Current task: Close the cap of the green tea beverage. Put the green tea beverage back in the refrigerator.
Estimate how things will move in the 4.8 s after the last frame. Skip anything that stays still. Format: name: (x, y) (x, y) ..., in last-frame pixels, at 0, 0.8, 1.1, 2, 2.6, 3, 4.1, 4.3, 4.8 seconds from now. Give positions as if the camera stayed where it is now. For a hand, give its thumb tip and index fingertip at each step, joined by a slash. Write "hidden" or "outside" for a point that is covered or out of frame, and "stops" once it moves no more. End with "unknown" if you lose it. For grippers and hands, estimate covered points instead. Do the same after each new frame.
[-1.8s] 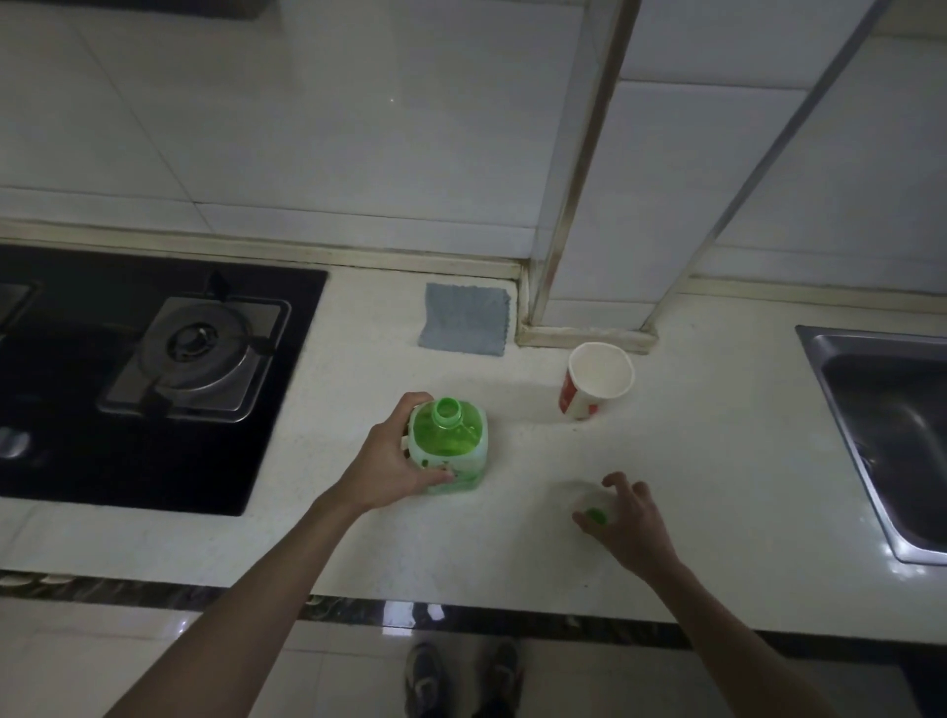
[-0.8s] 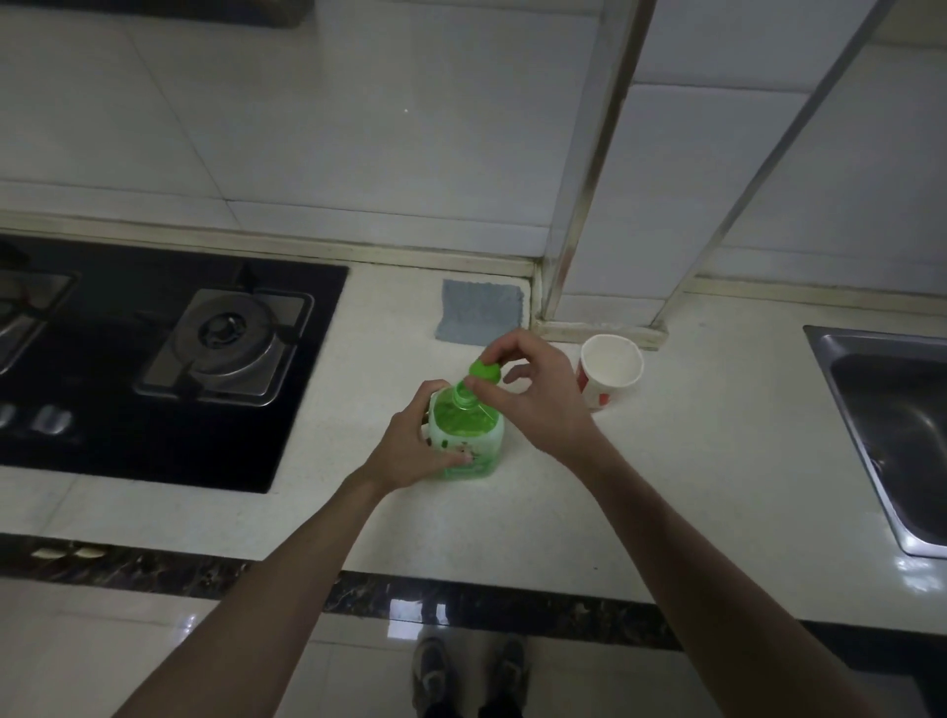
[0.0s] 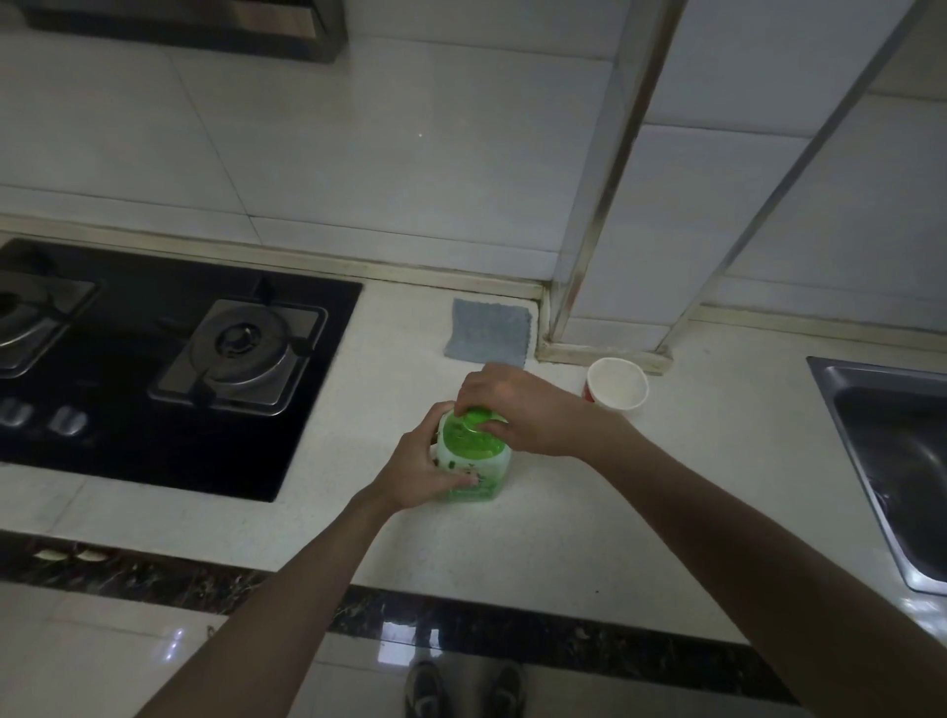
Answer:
green tea bottle: (475, 457) (475, 456) (475, 457) (474, 458) (477, 457) (477, 452) (396, 258) (346, 241) outside
green bottle cap: (478, 419) (479, 415) (479, 411) (475, 421) (484, 413) (484, 415) (384, 83) (296, 31) hidden
left hand: (480, 480)/(467, 413) (480, 479)/(468, 415) (478, 480)/(465, 415) (479, 480)/(465, 414) (482, 482)/(468, 416) (481, 503)/(468, 425) (398, 356)/(369, 252) (361, 359)/(316, 246) outside
right hand: (478, 422)/(458, 412) (457, 427)/(454, 382) (462, 418)/(479, 390) (471, 429)/(457, 399) (460, 415)/(498, 411) (470, 483)/(479, 409) (396, 260)/(393, 124) (346, 245)/(319, 85) outside

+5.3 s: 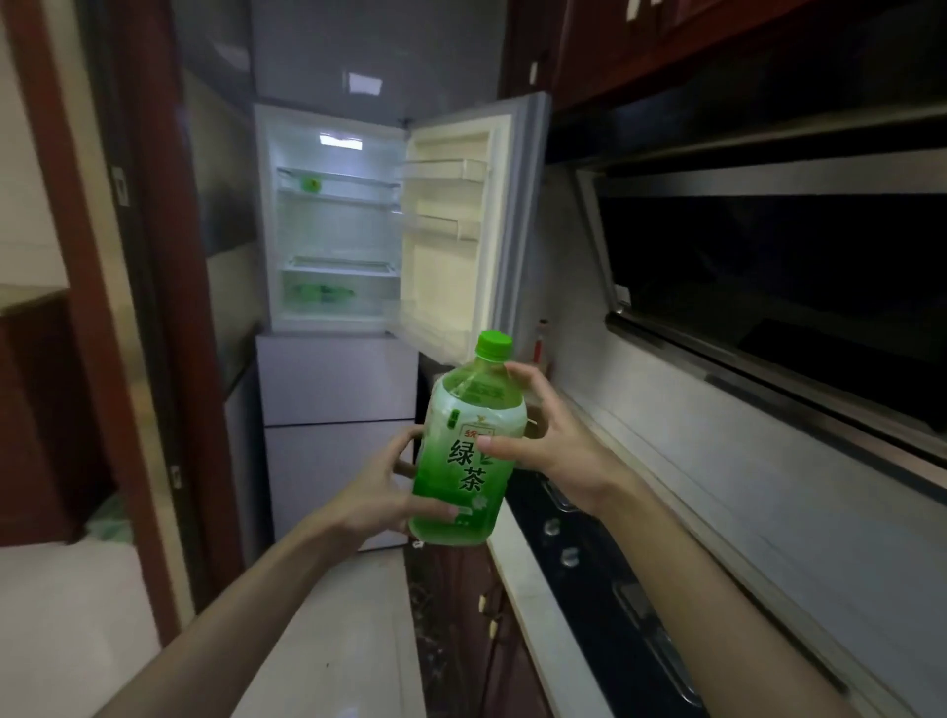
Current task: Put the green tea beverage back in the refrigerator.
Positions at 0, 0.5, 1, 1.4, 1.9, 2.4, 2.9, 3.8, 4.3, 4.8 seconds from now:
green tea bottle: (471, 449) (343, 397) (339, 350) (331, 324) (313, 294) (312, 276) (322, 255) (329, 242) stops
green bottle cap: (494, 345) (349, 310) (343, 285) (334, 269) (315, 248) (312, 234) (324, 218) stops
left hand: (458, 518)/(449, 433) (338, 453)/(333, 396) (336, 392)/(324, 359) (331, 360)/(316, 342) (312, 329)/(301, 308) (307, 311)/(299, 288) (319, 285)/(309, 266) (327, 265)/(320, 250) stops
right hand: (478, 448)/(491, 371) (348, 395)/(361, 344) (341, 342)/(347, 309) (335, 317)/(337, 290) (317, 287)/(320, 266) (316, 268)/(317, 251) (325, 247)/(327, 233) (332, 236)/(334, 224) stops

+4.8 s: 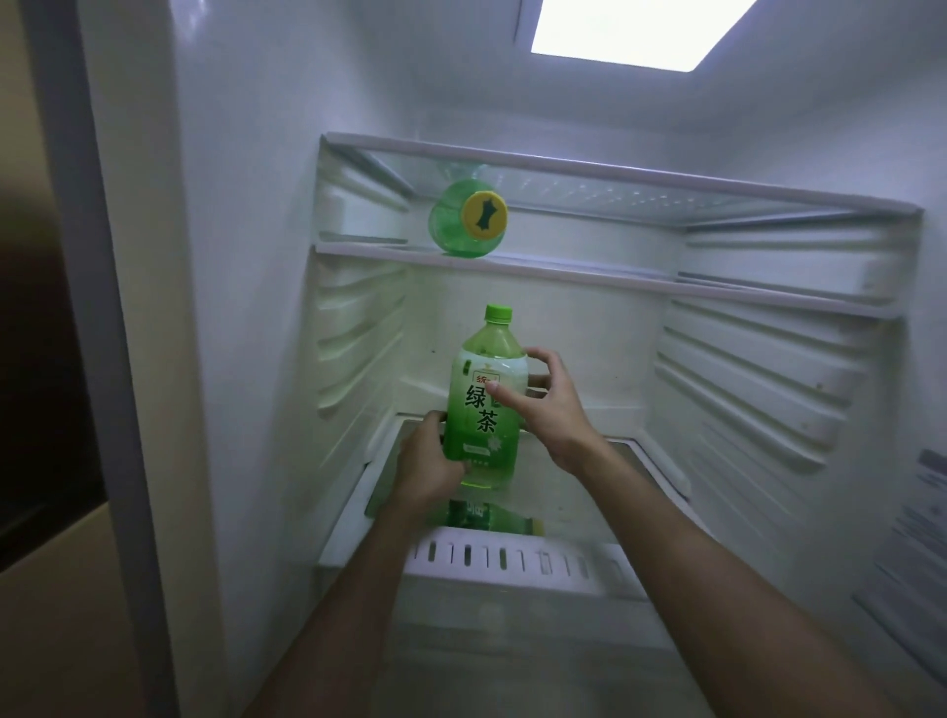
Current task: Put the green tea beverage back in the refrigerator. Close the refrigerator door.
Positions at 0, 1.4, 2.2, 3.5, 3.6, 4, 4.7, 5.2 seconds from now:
left hand: (472, 463)/(456, 421) outside unknown
right hand: (487, 388)/(515, 354) outside unknown

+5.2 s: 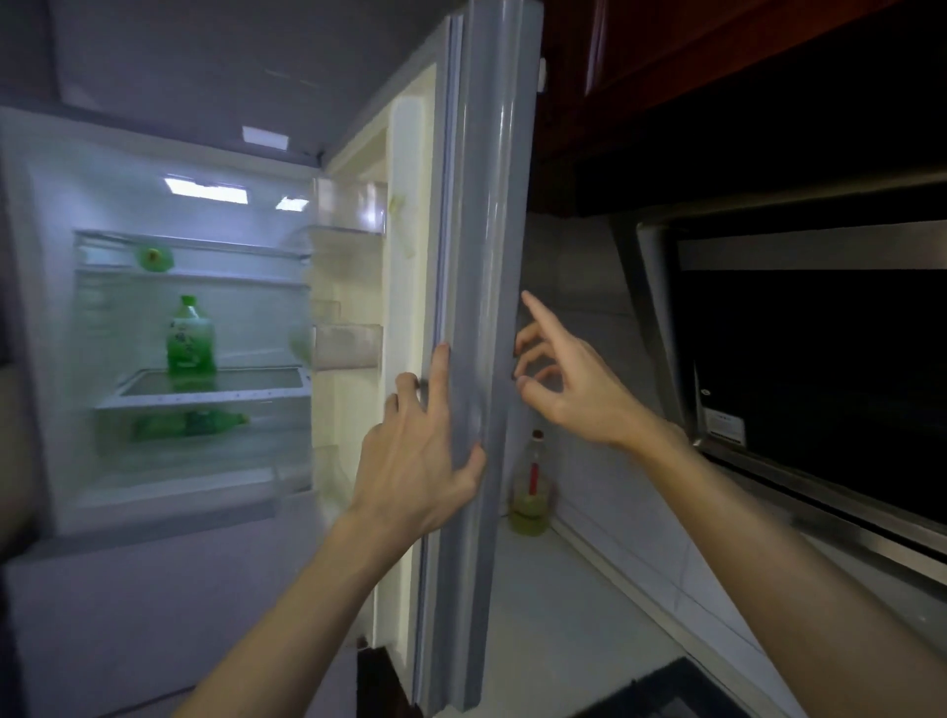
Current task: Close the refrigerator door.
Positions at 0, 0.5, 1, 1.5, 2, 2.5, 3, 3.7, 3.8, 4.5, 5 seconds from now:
upper refrigerator door: (414, 348) (274, 349) (221, 309) (210, 324) (202, 308) (188, 305) (174, 305) (204, 319) stops
left hand: (485, 431)/(440, 333) (245, 432)/(116, 320) (69, 418)/outside outside (6, 372)/outside (23, 351)/outside (36, 358)/outside (29, 389)/outside (33, 412)/outside (3, 637)/outside outside/(30, 676)
right hand: (511, 380)/(520, 287) (227, 364)/(221, 268) (26, 333)/(26, 234) outside outside outside outside/(8, 255) (38, 357)/(30, 301) (52, 384)/(53, 331) (94, 604)/(119, 537) (169, 701)/(185, 613)

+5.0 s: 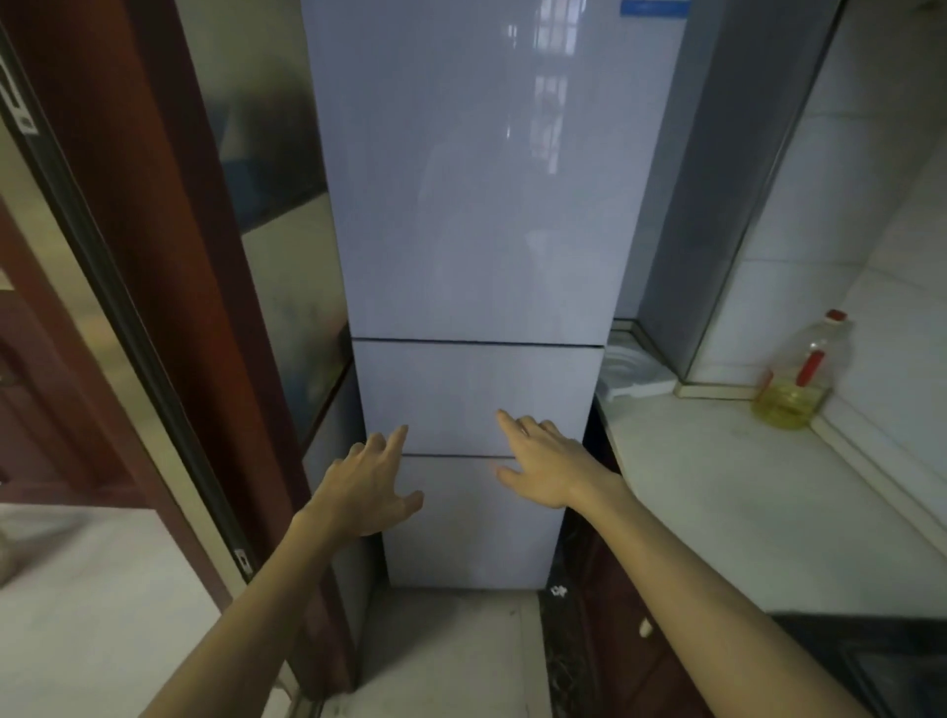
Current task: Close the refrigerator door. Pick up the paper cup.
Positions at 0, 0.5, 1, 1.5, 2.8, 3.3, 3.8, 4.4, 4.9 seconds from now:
left hand: (427, 490)/(403, 417) (439, 649)/(409, 553) outside/(357, 664) outside unknown
right hand: (496, 467)/(499, 406) (528, 609)/(527, 524) outside/(510, 648) outside unknown

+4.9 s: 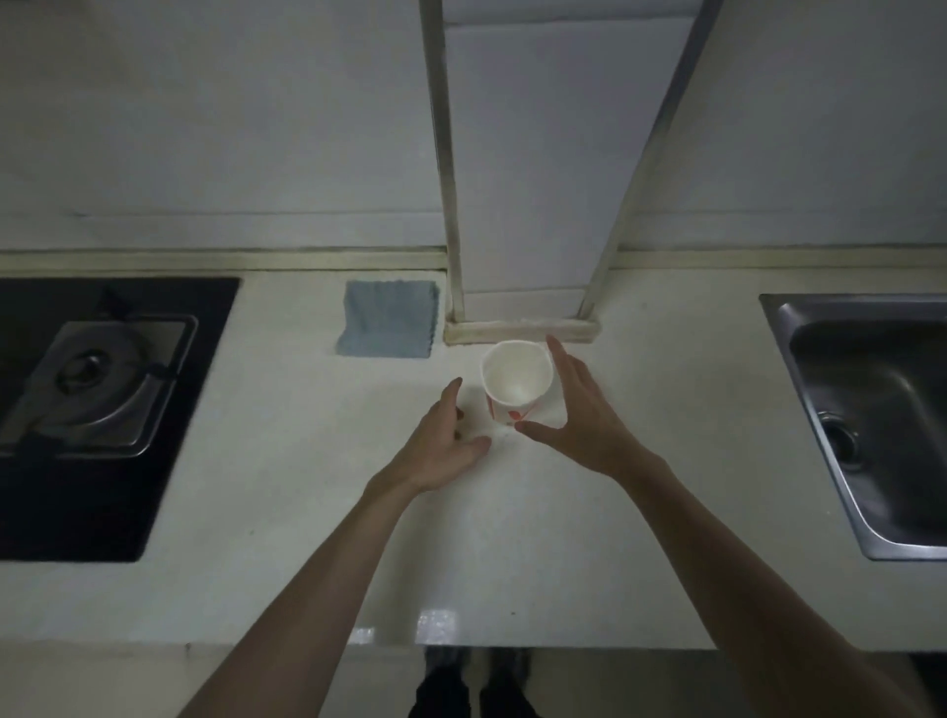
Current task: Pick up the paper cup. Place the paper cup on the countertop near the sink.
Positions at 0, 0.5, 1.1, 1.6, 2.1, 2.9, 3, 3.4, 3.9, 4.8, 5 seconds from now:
white and red paper cup: (516, 380) (516, 376) (545, 343) (712, 388) outside outside outside outside outside outside outside
left hand: (492, 437)/(459, 377) (507, 432)/(486, 376) (532, 409)/(519, 347) (676, 451)/(666, 383) outside outside outside outside outside outside outside
right hand: (509, 429)/(550, 338) (504, 404)/(545, 336) (518, 379)/(584, 293) (675, 428)/(800, 346) outside outside outside outside outside outside outside

